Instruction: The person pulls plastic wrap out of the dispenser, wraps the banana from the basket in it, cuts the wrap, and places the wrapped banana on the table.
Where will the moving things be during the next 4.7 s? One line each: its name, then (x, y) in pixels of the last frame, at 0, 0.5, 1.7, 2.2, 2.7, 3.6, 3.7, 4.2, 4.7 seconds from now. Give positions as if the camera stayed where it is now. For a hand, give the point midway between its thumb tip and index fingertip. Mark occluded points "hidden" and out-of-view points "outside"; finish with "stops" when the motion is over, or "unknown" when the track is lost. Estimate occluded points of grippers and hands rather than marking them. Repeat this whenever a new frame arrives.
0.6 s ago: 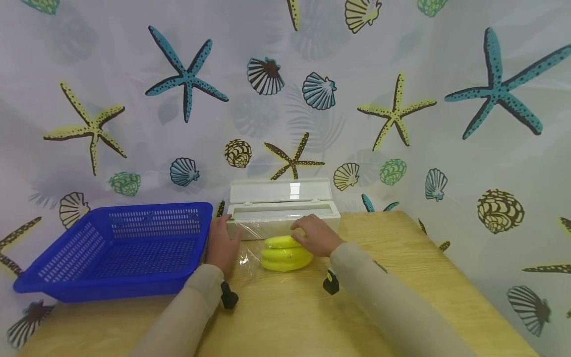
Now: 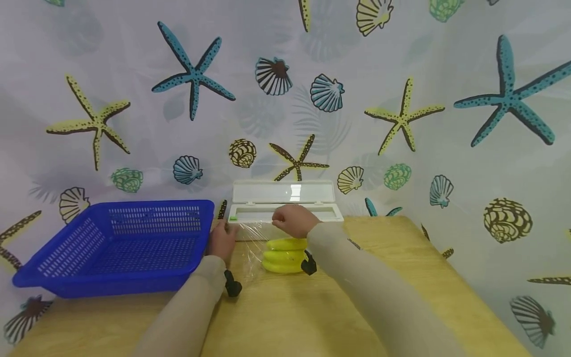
right hand: (275, 222) (258, 218) (239, 220) (243, 217) (249, 215) (258, 217) (259, 217) (267, 219) (275, 219)

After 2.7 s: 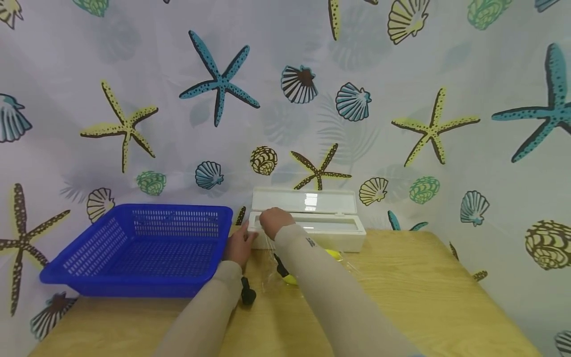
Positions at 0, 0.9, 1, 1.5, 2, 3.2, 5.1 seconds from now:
right hand: (268, 223) (277, 225) (278, 225) (286, 227) (295, 228) (304, 229) unknown

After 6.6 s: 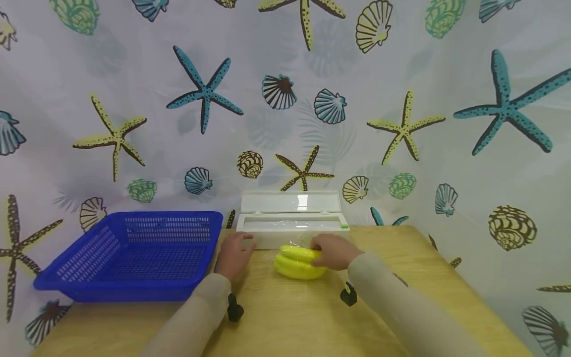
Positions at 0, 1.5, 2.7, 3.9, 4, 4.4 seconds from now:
yellow banana bunch: (300, 263) (288, 287) (297, 283) (294, 282) stops
clear plastic wrap sheet: (300, 258) (300, 278) (313, 278) (314, 283) (311, 282) (310, 278)
left hand: (258, 237) (279, 264) (298, 293) (304, 307) stops
right hand: (313, 256) (303, 282) (306, 281) (305, 270) (305, 270) (299, 247)

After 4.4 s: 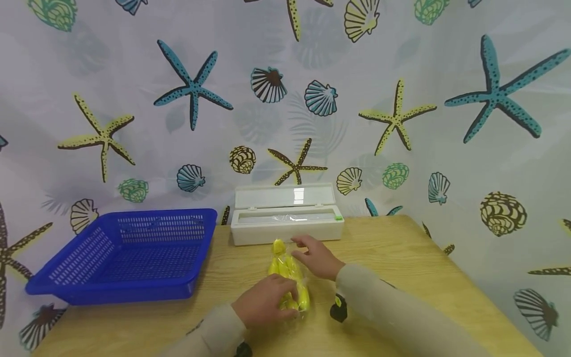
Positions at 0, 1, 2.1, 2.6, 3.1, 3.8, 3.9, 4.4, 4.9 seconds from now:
left hand: (299, 302) (295, 305) (281, 281) (274, 303) (283, 304) (284, 295) (284, 296) (285, 297) (284, 306)
right hand: (293, 242) (285, 242) (297, 267) (295, 302) (292, 302) (289, 300) (290, 299) (289, 292) (287, 296)

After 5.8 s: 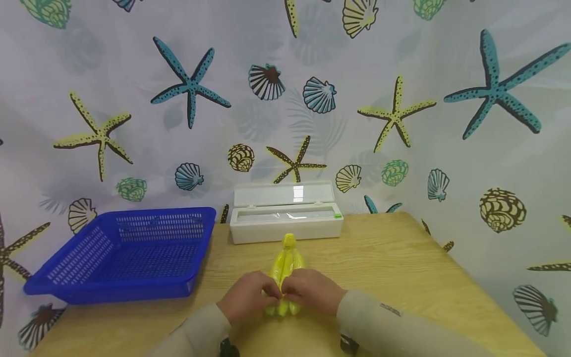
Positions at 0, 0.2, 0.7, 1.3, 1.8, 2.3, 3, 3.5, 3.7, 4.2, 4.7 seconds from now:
left hand: (282, 295) (279, 292) (277, 286) (271, 255) (278, 261) (277, 250) (280, 250) (272, 253) (280, 282) (281, 306) (281, 301)
right hand: (287, 290) (286, 291) (287, 291) (291, 274) (289, 272) (293, 259) (292, 264) (298, 274) (296, 279) (289, 295) (290, 294)

